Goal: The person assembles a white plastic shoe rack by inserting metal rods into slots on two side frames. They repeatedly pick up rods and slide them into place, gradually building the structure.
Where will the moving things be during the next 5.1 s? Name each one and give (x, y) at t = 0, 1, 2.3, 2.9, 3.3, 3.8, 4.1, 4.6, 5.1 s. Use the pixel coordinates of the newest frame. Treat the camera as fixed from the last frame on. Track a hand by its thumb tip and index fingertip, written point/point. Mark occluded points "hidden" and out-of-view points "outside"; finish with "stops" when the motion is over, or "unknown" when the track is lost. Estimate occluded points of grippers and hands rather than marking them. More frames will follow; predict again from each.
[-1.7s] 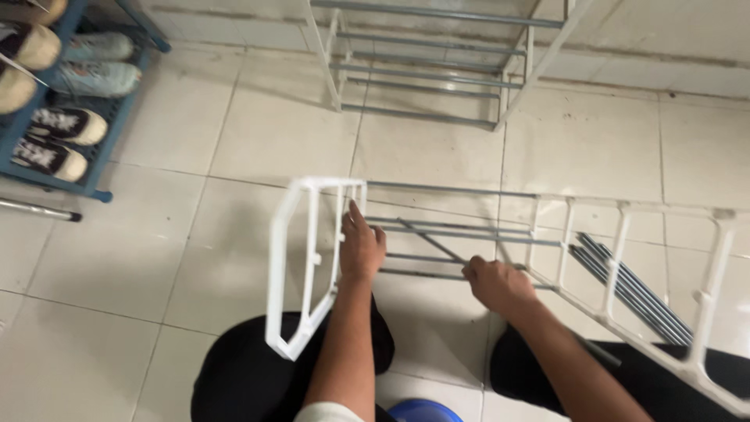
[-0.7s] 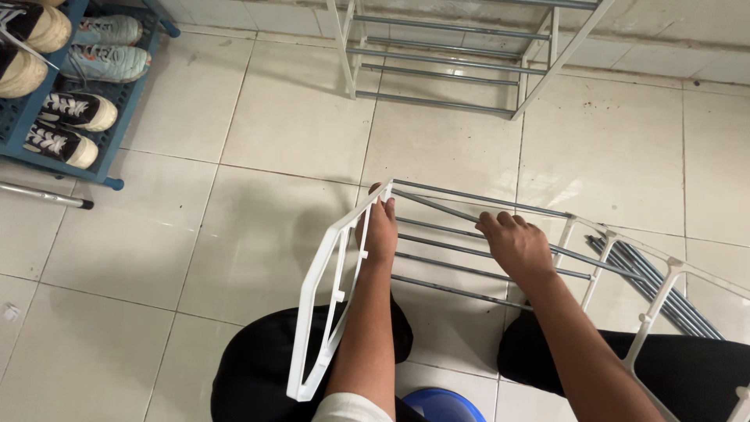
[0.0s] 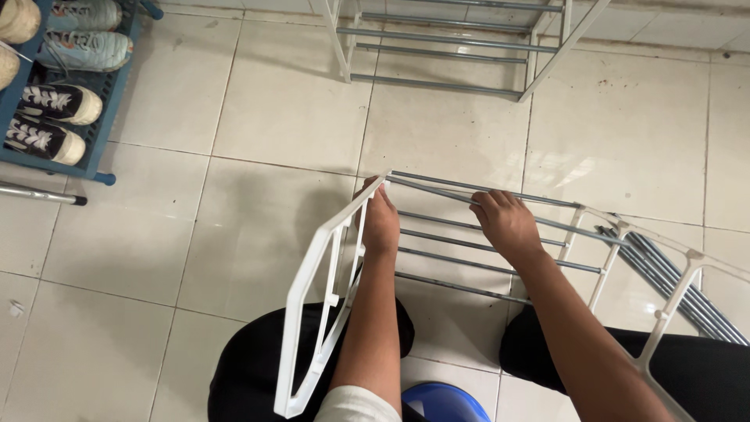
right hand: (470, 206)/(476, 200) (465, 205)/(469, 199) (425, 193)/(434, 188) (418, 190)/(426, 192) (412, 183)/(419, 189) (412, 193)/(417, 194) (410, 184)/(414, 187) (403, 181)/(418, 197) (394, 185)/(406, 186)

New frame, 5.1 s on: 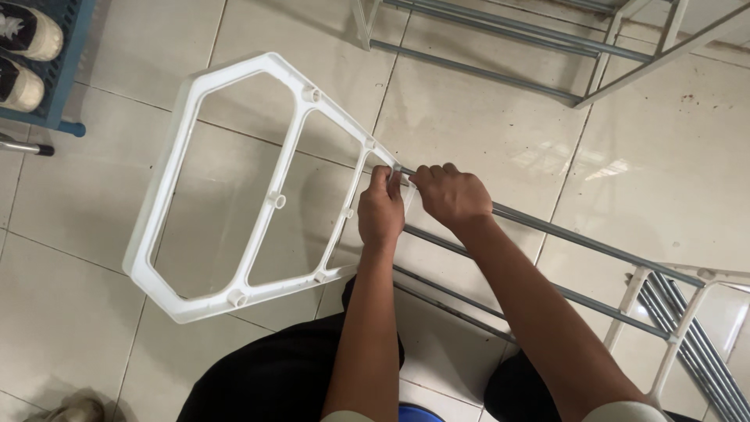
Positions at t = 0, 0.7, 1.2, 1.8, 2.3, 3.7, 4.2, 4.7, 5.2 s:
partly assembled white shoe rack with metal rods: (486, 260) (493, 262) (486, 264) (492, 264) (493, 262) (528, 267) (509, 266) (485, 296) (475, 279)
grey metal rod: (545, 227) (540, 228) (533, 221) (531, 228) (531, 229) (550, 216) (539, 220) (487, 241) (480, 229)
left hand: (397, 175)/(393, 177) (398, 177)/(394, 178) (395, 175)/(392, 175) (394, 174)/(391, 173) (401, 171)/(400, 167) (437, 204)/(412, 167) (589, 283)/(613, 250) (641, 291)/(644, 266) (648, 284)/(607, 268)
right hand: (415, 180)/(428, 181) (413, 186)/(430, 184) (409, 169)/(420, 184) (409, 176)/(424, 185) (419, 181)/(433, 183) (660, 277)/(710, 292) (679, 316)/(675, 305) (654, 294)/(665, 282) (660, 277)/(650, 269)

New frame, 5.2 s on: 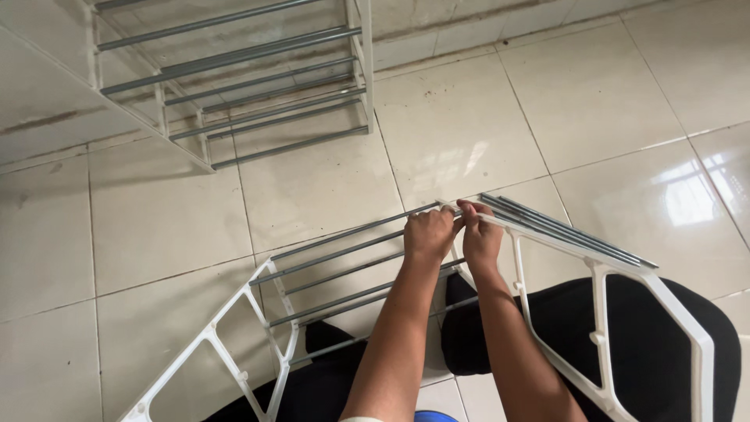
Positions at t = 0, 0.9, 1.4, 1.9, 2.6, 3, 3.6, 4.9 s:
partly assembled white shoe rack with metal rods: (369, 287) (365, 288) (365, 288) (354, 290) (354, 290) (351, 284) (353, 279) (341, 277)
grey metal rod: (349, 250) (347, 247) (346, 247) (340, 248) (341, 247) (339, 243) (343, 237) (337, 234)
left hand: (464, 217)/(443, 224) (465, 214)/(430, 233) (459, 213)/(430, 227) (437, 223)/(433, 221) (430, 223)/(427, 218) (431, 218)/(427, 213) (352, 258)/(325, 240) (266, 253)/(241, 263)
right hand: (466, 209)/(462, 208) (458, 217)/(456, 209) (456, 217)/(454, 208) (448, 214)/(455, 203) (448, 211)/(445, 208) (446, 209)/(443, 205) (427, 204)/(439, 203) (428, 201)/(439, 206)

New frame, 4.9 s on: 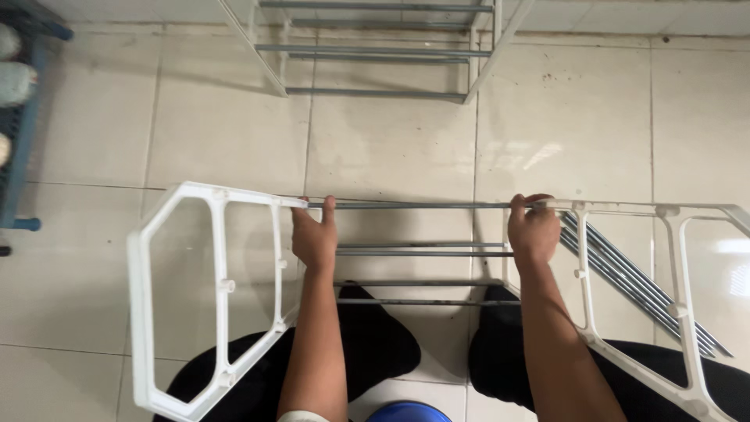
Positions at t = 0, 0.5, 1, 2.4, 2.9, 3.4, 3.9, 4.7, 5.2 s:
partly assembled white shoe rack with metal rods: (416, 252) (411, 252) (440, 249) (486, 179) (486, 179) (486, 179) (486, 179) (455, 227) (452, 186)
grey metal rod: (420, 205) (419, 206) (442, 201) (486, 127) (486, 127) (486, 127) (486, 127) (460, 173) (461, 142)
grey metal rod: hidden hidden hidden (652, 307) (652, 307) (634, 306) (609, 312) (643, 313) (525, 255)
left hand: (334, 200)/(305, 202) (339, 200)/(309, 203) (374, 212)/(332, 195) (514, 281)/(515, 261) (517, 272)/(518, 255) (499, 269)/(499, 252) (481, 264)/(470, 259) (315, 239)/(301, 226) (333, 211)/(323, 185)
right hand: (519, 199)/(526, 207) (517, 198)/(542, 208) (439, 301)/(434, 268) (572, 273)/(584, 252) (559, 274)/(572, 259) (554, 274)/(550, 264) (501, 268)/(497, 264) (479, 241)/(492, 230) (428, 222)/(424, 201)

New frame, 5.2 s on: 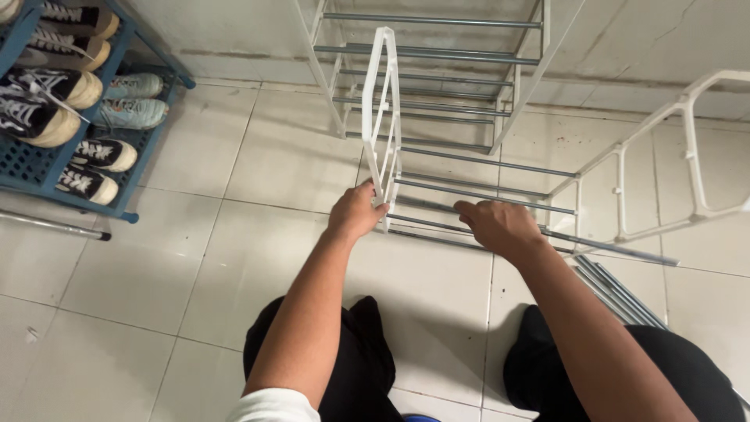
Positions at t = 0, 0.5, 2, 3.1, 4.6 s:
grey metal rod: (489, 162) (491, 158) (479, 161) (470, 168) (471, 168)
grey metal rod: (533, 229) (499, 223) (502, 214) (505, 200) (502, 194)
left hand: (388, 205)/(382, 187) (388, 206)/(383, 195) (387, 201)/(375, 207) (378, 201)/(366, 205) (381, 204)/(374, 204)
right hand: (460, 218)/(458, 204) (448, 221)/(445, 208) (439, 206)/(448, 207) (421, 202)/(436, 203) (410, 207)/(421, 200)

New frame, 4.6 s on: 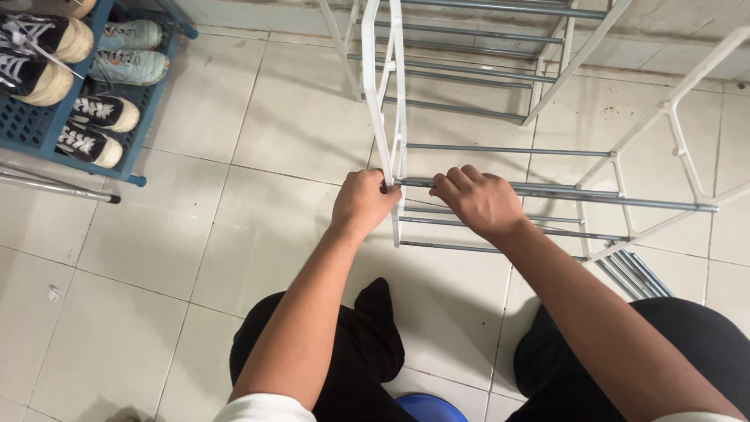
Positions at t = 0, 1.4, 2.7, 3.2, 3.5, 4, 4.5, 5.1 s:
partly assembled white shoe rack with metal rods: (510, 190) (506, 201) (502, 204) (510, 207) (503, 204) (511, 207) (514, 201) (455, 187)
grey metal rod: (509, 150) (506, 163) (507, 164) (509, 168) (507, 168) (524, 174) (523, 164) (465, 146)
grey metal rod: (551, 195) (533, 221) (543, 220) (538, 219) (537, 227) (541, 209) (535, 195) (445, 207)
left hand: (399, 190)/(391, 188) (395, 191)/(384, 192) (396, 184)/(386, 189) (394, 185)/(387, 188) (393, 182)/(387, 184) (399, 174)/(389, 176) (399, 172)/(385, 176) (555, 266)/(555, 222)
right hand: (433, 195)/(447, 188) (418, 186)/(430, 203) (406, 186)/(423, 188) (408, 183)/(423, 183) (404, 182)/(417, 186) (440, 185)/(453, 153) outside (587, 216)/(588, 206)

